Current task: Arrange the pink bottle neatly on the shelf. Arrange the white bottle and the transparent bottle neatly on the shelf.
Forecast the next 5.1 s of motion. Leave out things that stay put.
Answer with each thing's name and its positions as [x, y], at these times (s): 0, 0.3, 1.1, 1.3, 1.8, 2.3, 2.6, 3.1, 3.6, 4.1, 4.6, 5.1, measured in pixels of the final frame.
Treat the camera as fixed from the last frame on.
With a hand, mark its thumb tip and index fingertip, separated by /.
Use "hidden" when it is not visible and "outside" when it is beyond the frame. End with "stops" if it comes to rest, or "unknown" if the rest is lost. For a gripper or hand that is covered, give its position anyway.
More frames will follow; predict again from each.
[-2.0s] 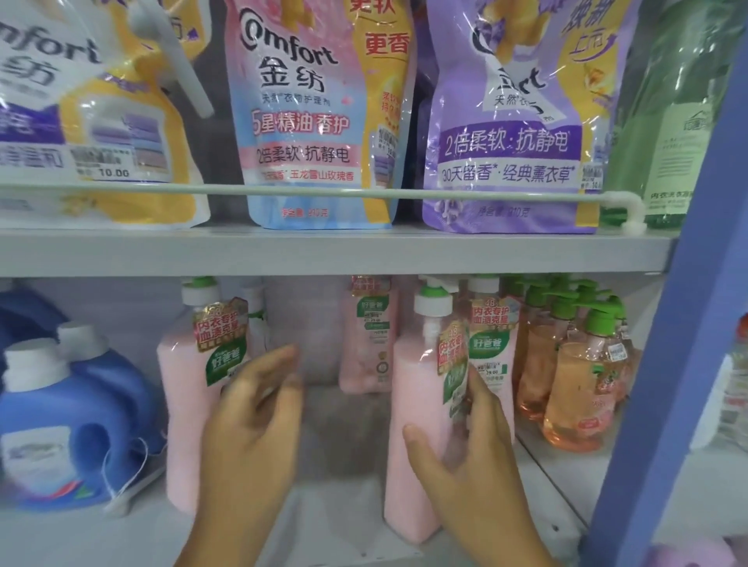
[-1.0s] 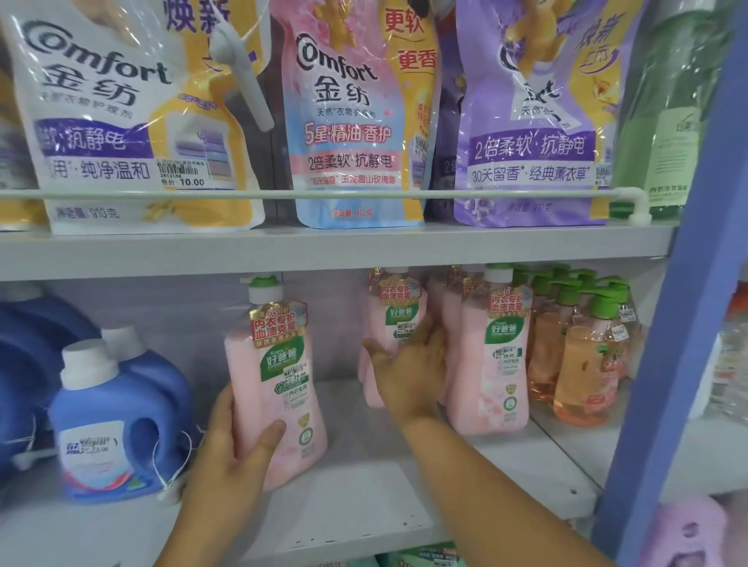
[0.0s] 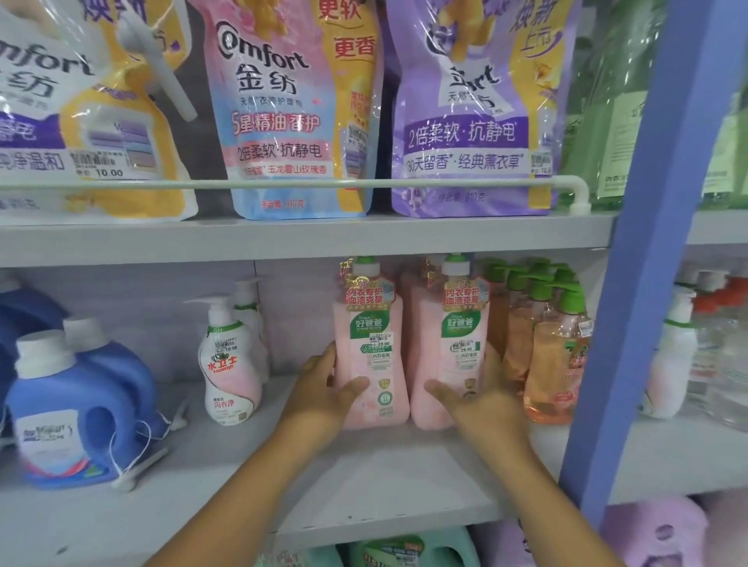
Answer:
white pump bottle: [230, 368] [230, 368] [230, 368] [230, 368] [230, 368] [230, 368] [230, 368] [215, 385] [169, 408] [226, 419] outside outside
white pump bottle: [251, 327] [251, 327] [251, 327] [251, 327] [251, 327] [251, 327] [251, 327] [251, 327] [245, 334] [332, 429] outside outside
left hand: [364, 374]/[358, 348] [376, 384]/[350, 350] [356, 392]/[342, 363] [356, 392]/[344, 363] [372, 389]/[353, 355] [372, 388]/[356, 357] [346, 385]/[316, 351] [242, 398]/[209, 378] [205, 428]/[163, 385] [246, 438]/[229, 394] outside/[657, 536] outside
right hand: [428, 386]/[464, 349] [430, 388]/[469, 349] [420, 385]/[462, 358] [421, 383]/[460, 355] [419, 367]/[457, 342] [418, 371]/[457, 345] [422, 382]/[471, 346] [273, 347]/[280, 329] [213, 349]/[230, 358] [300, 435]/[321, 412] outside outside

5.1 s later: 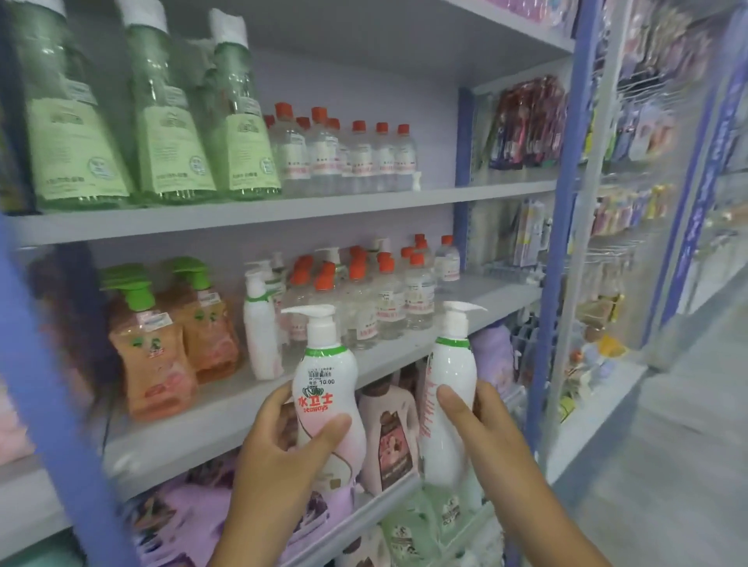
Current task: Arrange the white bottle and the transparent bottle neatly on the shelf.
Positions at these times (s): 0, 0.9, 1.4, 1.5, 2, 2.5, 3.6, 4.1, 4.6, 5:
white pump bottle: [328, 407] [465, 282] [439, 272] stops
white pump bottle: [448, 403] [508, 276] [466, 266] stops
clear bottle with red cap: [389, 298] [389, 298] [389, 298] [389, 298] [389, 298] [398, 297] [485, 254] [440, 119] [383, 153] [371, 154]
clear bottle with red cap: [418, 292] [418, 292] [418, 292] [418, 292] [418, 292] [424, 291] [517, 255] [477, 137] [412, 154] [391, 157]
left hand: [348, 424]/[318, 385] [478, 288]/[465, 274] [460, 274]/[437, 271] [464, 279]/[441, 274] [422, 286]/[403, 277] [415, 280]/[390, 272] [533, 257]/[498, 238] [456, 125]/[434, 120] [408, 146]/[362, 123] [382, 129]/[362, 118]
right hand: [441, 389]/[440, 383] [501, 275]/[504, 268] [462, 279]/[465, 266] [461, 280]/[464, 268] [440, 291]/[433, 275] [425, 296]/[423, 270] [527, 267]/[519, 245] [471, 140]/[463, 136] [406, 159]/[401, 160] [385, 164]/[382, 163]

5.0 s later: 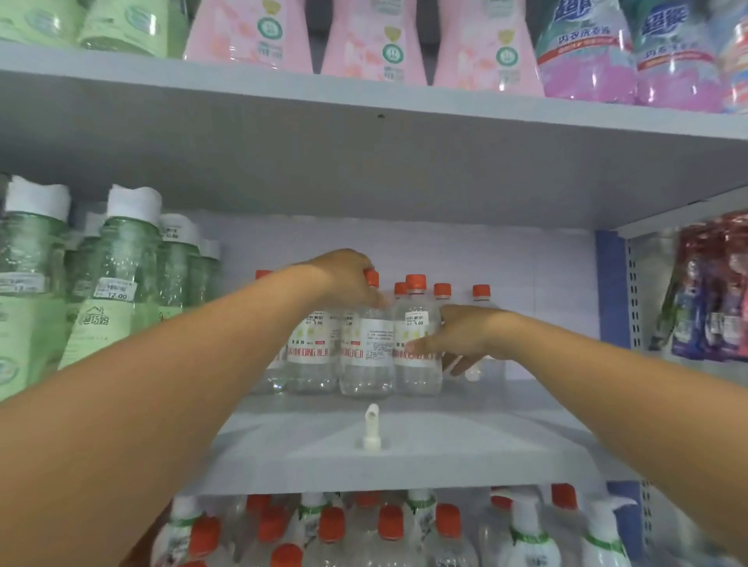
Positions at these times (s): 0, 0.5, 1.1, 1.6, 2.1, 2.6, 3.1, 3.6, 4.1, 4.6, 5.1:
clear bottle with red cap: outside outside outside outside outside outside outside outside outside [532, 338] [484, 340]
clear bottle with red cap: outside outside outside outside outside outside outside outside outside [672, 338] [567, 341]
left hand: [390, 299]/[373, 282] [392, 301]/[368, 282] [395, 297]/[371, 285] [339, 236]/[327, 226] [286, 297]/[273, 297] [287, 261]/[257, 246] outside outside outside [614, 376]/[551, 350] [531, 364]/[459, 310]
right hand: [403, 350]/[415, 342] [409, 273]/[422, 289] [405, 290]/[402, 288] [399, 274]/[402, 263] [302, 285]/[314, 290] [304, 262]/[313, 239] outside outside outside [657, 337]/[655, 326] [550, 337]/[573, 331]

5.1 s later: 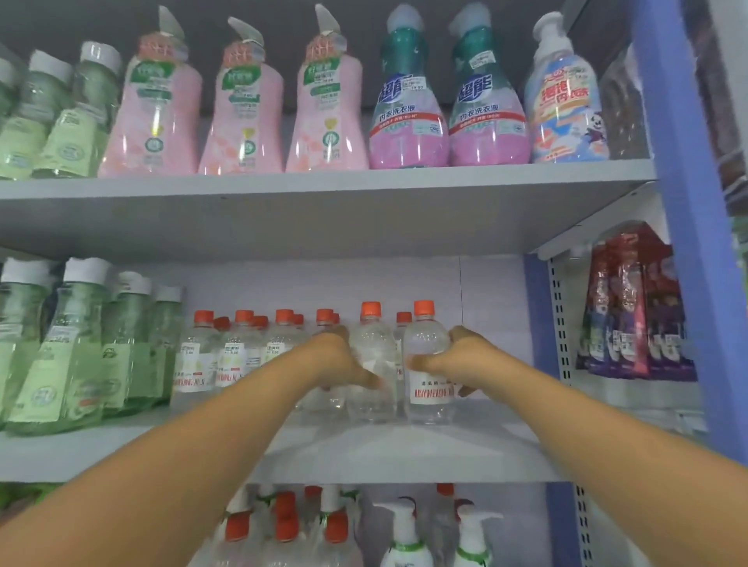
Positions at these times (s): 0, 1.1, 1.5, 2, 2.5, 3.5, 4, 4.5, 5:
clear bottle with red cap: [428, 364] [415, 363] [412, 363] [412, 362] [412, 360] stops
left hand: [387, 385]/[350, 338] [373, 322]/[368, 327] [377, 316]/[357, 322] [378, 318]/[365, 319] [377, 317]/[371, 316] [373, 317]/[372, 317] [376, 318]/[373, 311] [373, 346]/[342, 323] outside
right hand: [410, 361]/[434, 354] [397, 314]/[399, 320] [392, 315]/[400, 323] [395, 316]/[401, 322] [395, 314]/[400, 320] [398, 315]/[404, 324] [398, 317]/[405, 325] [416, 353]/[421, 327] outside

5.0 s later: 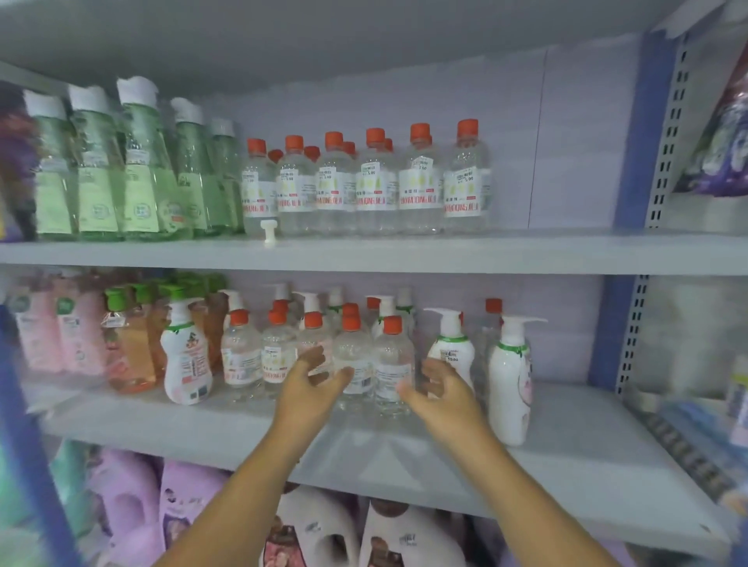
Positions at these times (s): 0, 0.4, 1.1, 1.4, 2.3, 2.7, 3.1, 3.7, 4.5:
clear bottle with red cap: [353, 365] [355, 362] [315, 399] [266, 357] [411, 182] stops
clear bottle with red cap: [393, 367] [392, 360] [377, 410] [364, 367] [466, 176] stops
left hand: [354, 367]/[328, 345] [374, 344]/[352, 328] [321, 417]/[315, 376] [254, 435]/[278, 331] [441, 174]/[405, 169] [420, 203]/[397, 175] [428, 205]/[400, 179] [430, 201]/[400, 174] [423, 195]/[401, 172]
right hand: [394, 383]/[412, 359] [375, 366]/[384, 356] [355, 418]/[383, 381] [332, 401]/[357, 325] [446, 169]/[462, 163] [454, 171]/[478, 166] [450, 138]/[464, 139] [463, 141]/[466, 136] [456, 206]/[470, 187]

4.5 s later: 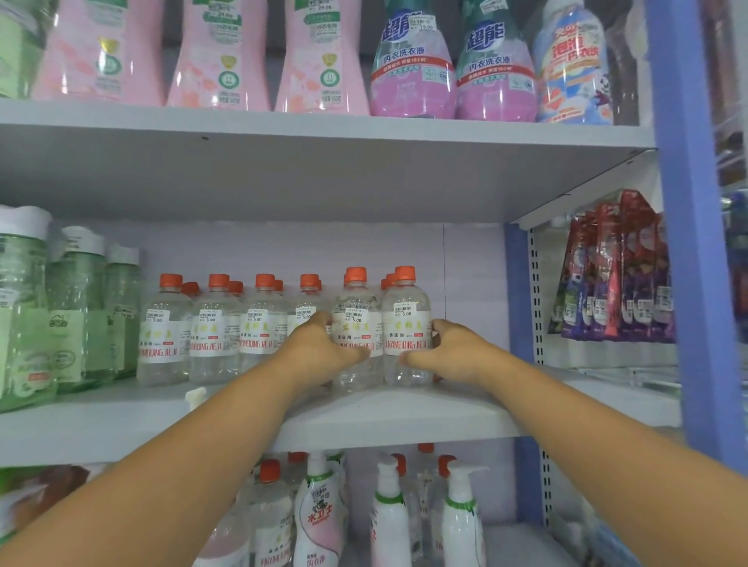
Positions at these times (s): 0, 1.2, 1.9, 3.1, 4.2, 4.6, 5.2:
clear bottle with red cap: hidden outside outside outside [233, 332] [238, 332] [239, 332]
clear bottle with red cap: [271, 517] [265, 539] outside [334, 327] [355, 336] [349, 338] [347, 335]
left hand: [368, 348]/[342, 320] [154, 550]/[131, 505] outside/[213, 528] outside [266, 340]/[244, 332] [254, 350]/[250, 336] [255, 357]/[244, 332]
right hand: [399, 358]/[407, 337] [180, 566]/[228, 510] outside/[217, 554] [176, 344]/[257, 251] [273, 336]/[325, 300] [284, 275]/[312, 274] [298, 277]/[313, 274]

